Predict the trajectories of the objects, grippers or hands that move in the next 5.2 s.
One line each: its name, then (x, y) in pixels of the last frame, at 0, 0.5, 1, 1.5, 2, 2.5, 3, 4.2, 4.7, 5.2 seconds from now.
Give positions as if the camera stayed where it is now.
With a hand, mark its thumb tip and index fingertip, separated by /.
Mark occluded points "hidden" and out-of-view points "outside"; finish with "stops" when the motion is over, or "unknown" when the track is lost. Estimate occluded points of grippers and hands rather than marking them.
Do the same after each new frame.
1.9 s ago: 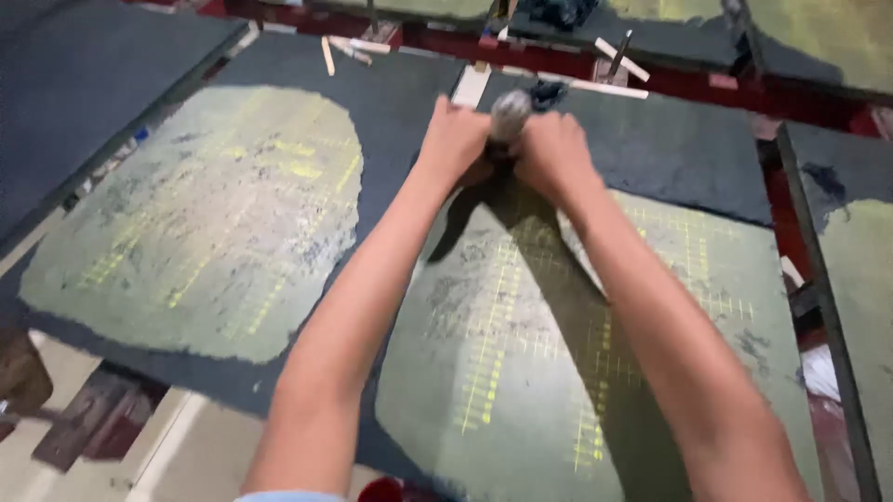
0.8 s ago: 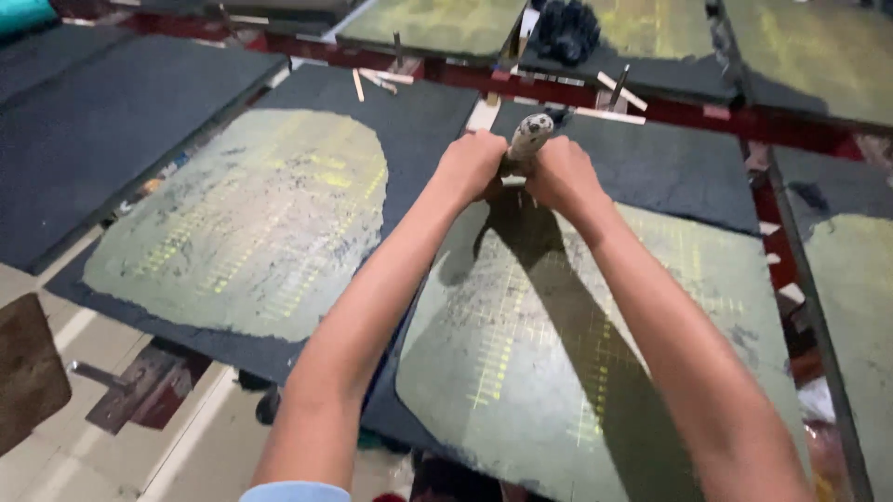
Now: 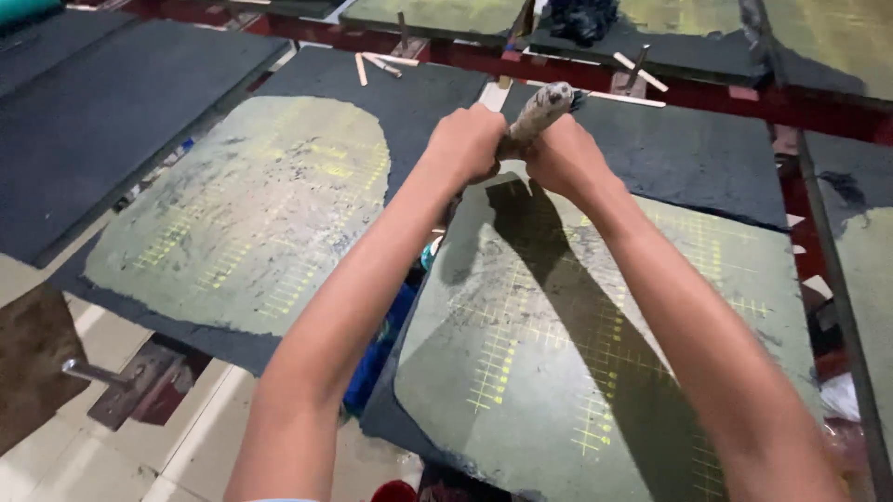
metal scraper with a worn white handle: (530, 121) (505, 151) (639, 129) (630, 130) (631, 130) (629, 130) (630, 128) hidden (856, 385) (831, 433)
left hand: (491, 154)/(493, 149) (468, 153)/(478, 153) (474, 173)/(466, 176) (476, 169)/(464, 176) (482, 171)/(469, 181) (459, 135)/(447, 164) (467, 150)/(469, 142) (466, 144)/(467, 127) (595, 158)/(556, 164) (630, 61)/(602, 60)
right hand: (532, 151)/(531, 152) (520, 166)/(525, 161) (585, 131)/(597, 132) (580, 127)/(588, 144) (578, 131)/(577, 150) (578, 132)/(583, 147) (577, 131)/(586, 136) (704, 101)/(713, 112) (767, 362)/(744, 348) (730, 369)/(719, 343)

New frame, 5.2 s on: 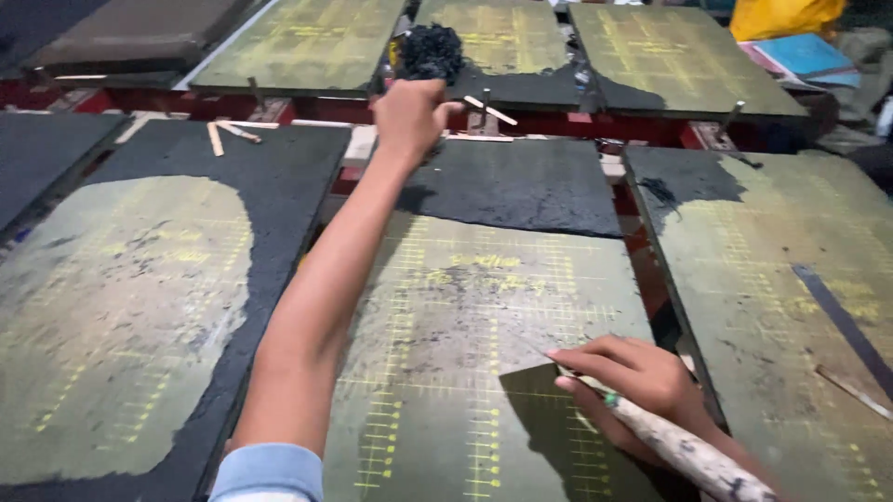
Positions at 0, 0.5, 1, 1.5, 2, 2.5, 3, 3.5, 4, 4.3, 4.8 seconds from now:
metal scraper with a worn white handle: (642, 421) (621, 435) (496, 319) (499, 214) (497, 226) (534, 259) (540, 287) (539, 265) (531, 235) (533, 231) hidden
left hand: (461, 106)/(437, 107) (443, 158)/(433, 149) (427, 238)/(451, 194) (409, 232)/(410, 226) (411, 236)/(409, 232) (410, 236)/(410, 233) (500, 270)/(506, 253) (513, 265)/(513, 251) (525, 260)/(521, 246) (529, 240)/(526, 234) (530, 249)/(527, 244)
right hand: (563, 381)/(552, 358) (555, 373)/(545, 357) (490, 285)/(470, 272) (497, 236)/(475, 218) (502, 240)/(480, 221) (523, 262)/(505, 243) (533, 290)/(523, 268) (523, 330)/(540, 282) (512, 274)/(527, 271) (521, 242)/(544, 248) (522, 258)/(542, 256)

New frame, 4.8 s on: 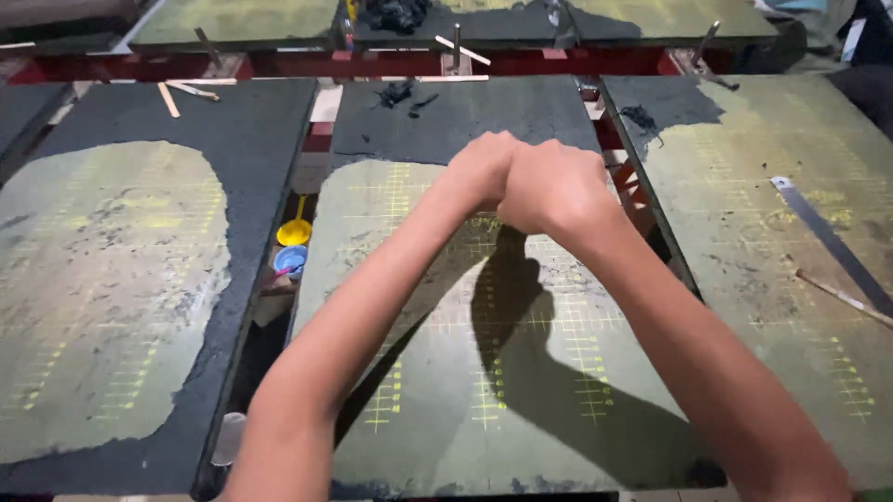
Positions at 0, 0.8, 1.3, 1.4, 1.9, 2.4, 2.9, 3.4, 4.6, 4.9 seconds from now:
metal scraper with a worn white handle: hidden hidden hidden hidden hidden (565, 142) hidden hidden (610, 166) (610, 166)
left hand: (519, 187)/(515, 182) (509, 176)/(506, 173) (533, 167)/(540, 151) (527, 170)/(531, 164) (548, 175)/(547, 174) (552, 164)/(557, 159) (554, 164)/(551, 170) (583, 118)/(600, 111) (575, 170)/(580, 170) (573, 170)/(579, 172)
right hand: (512, 192)/(532, 191) (534, 189)/(547, 200) (523, 173)/(562, 164) (534, 181)/(564, 180) (570, 184)/(591, 190) (567, 157)/(595, 182) (578, 162)/(605, 183) (632, 118)/(661, 116) (638, 179)/(663, 212) (635, 177)/(652, 200)

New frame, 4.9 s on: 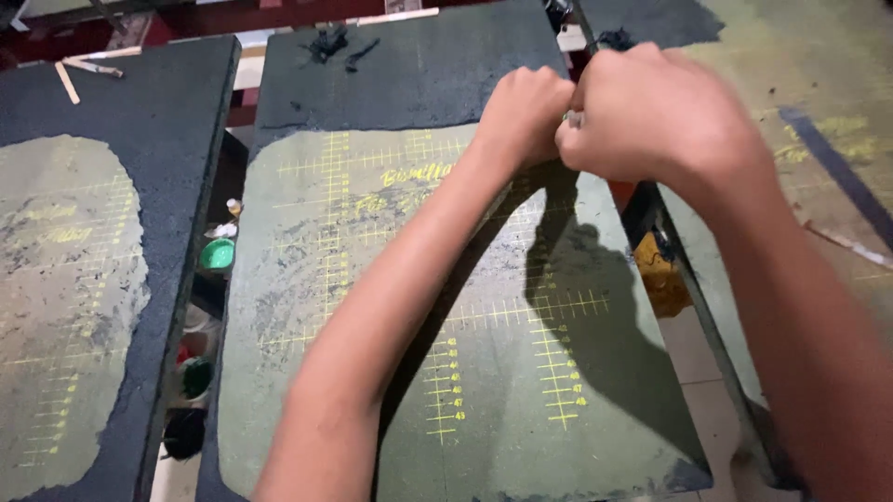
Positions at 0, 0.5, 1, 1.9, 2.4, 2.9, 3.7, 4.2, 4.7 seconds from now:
metal scraper with a worn white handle: (573, 116) (628, 70) (564, 89) hidden hidden (540, 99) (429, 132) (422, 63) (449, 183)
left hand: (539, 121)/(544, 123) (566, 68)/(582, 72) (543, 114)/(543, 112) (537, 131)/(539, 125) (532, 123)/(528, 125) (531, 113)/(534, 114) (433, 151)/(430, 143) (421, 118)/(411, 121) (432, 200)/(434, 172)
right hand: (593, 135)/(617, 161) (655, 88)/(691, 116) (582, 118)/(603, 118) (556, 115)/(588, 139) (555, 119)/(583, 137) (553, 110)/(585, 132) (386, 142)/(406, 147) (375, 106)/(396, 110) (448, 248)/(457, 198)

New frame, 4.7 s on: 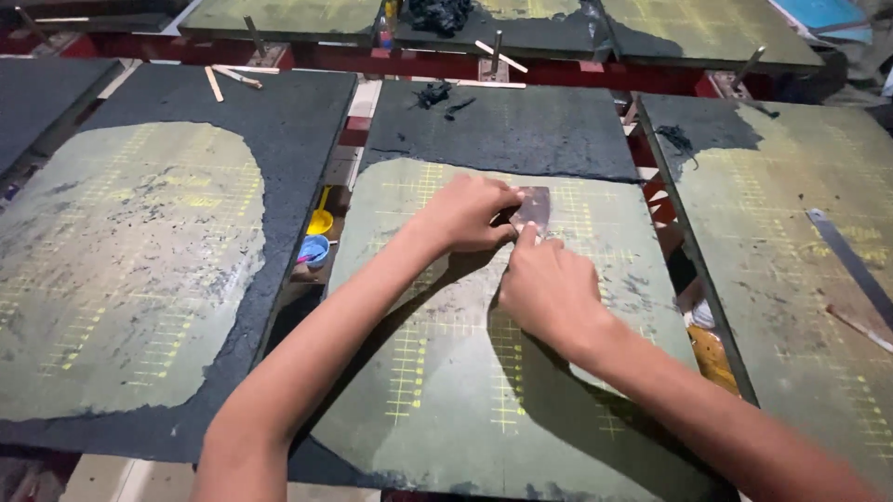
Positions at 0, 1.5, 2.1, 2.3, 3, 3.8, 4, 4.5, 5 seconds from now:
metal scraper with a worn white handle: (530, 220) (525, 242) (531, 221) (533, 211) (540, 200) (537, 181) (581, 153) (561, 173) (567, 160)
left hand: (512, 232)/(515, 210) (512, 204)/(514, 194) (509, 182)/(504, 196) (508, 179)/(508, 192) (509, 206)/(511, 194) (510, 181)/(507, 177) (536, 171)/(536, 161) (524, 191)/(522, 181) (542, 179)/(532, 169)
right hand: (524, 273)/(535, 234) (540, 210)/(529, 193) (541, 207)/(534, 193) (541, 195)/(540, 192) (549, 202)/(541, 205) (558, 190)/(553, 194) (592, 180)/(592, 185) (584, 189)/(578, 195) (582, 191)/(589, 188)

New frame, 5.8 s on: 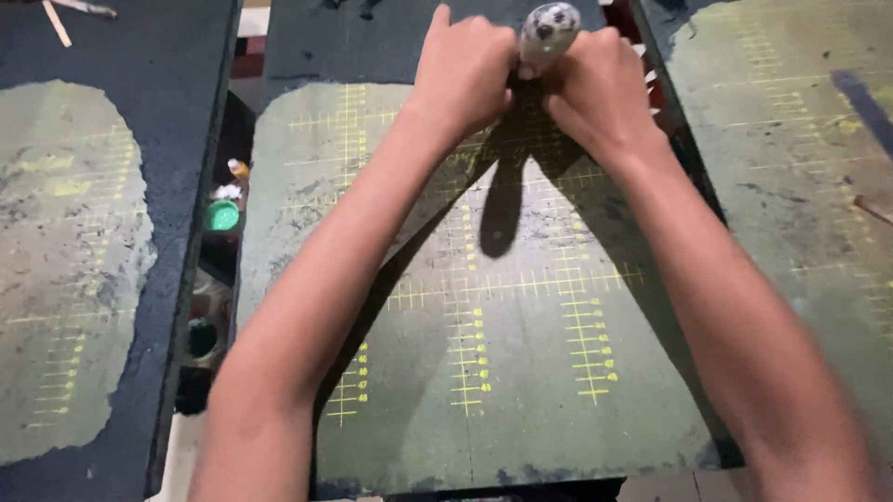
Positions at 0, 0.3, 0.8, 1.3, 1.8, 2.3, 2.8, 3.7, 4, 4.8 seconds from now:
metal scraper with a worn white handle: (543, 43) (545, 52) (544, 74) (572, 46) (566, 18) (558, 40) (575, 21) (594, 15) (595, 17) (631, 17)
left hand: (500, 81)/(501, 77) (495, 77)/(497, 76) (489, 70)/(501, 78) (507, 71)/(514, 75) (506, 59)/(525, 53) (512, 66)/(527, 54) (524, 64)/(533, 55) (528, 49)/(531, 55) (529, 45)/(535, 57) (570, 59)/(583, 42)
right hand: (570, 87)/(571, 86) (562, 73)/(578, 82) (558, 72)/(538, 75) (590, 91)/(601, 100) (580, 72)/(591, 78) (582, 73)/(586, 84) (581, 77)/(600, 82) (600, 69)/(615, 83) (597, 64)/(612, 85) (621, 70)/(631, 79)

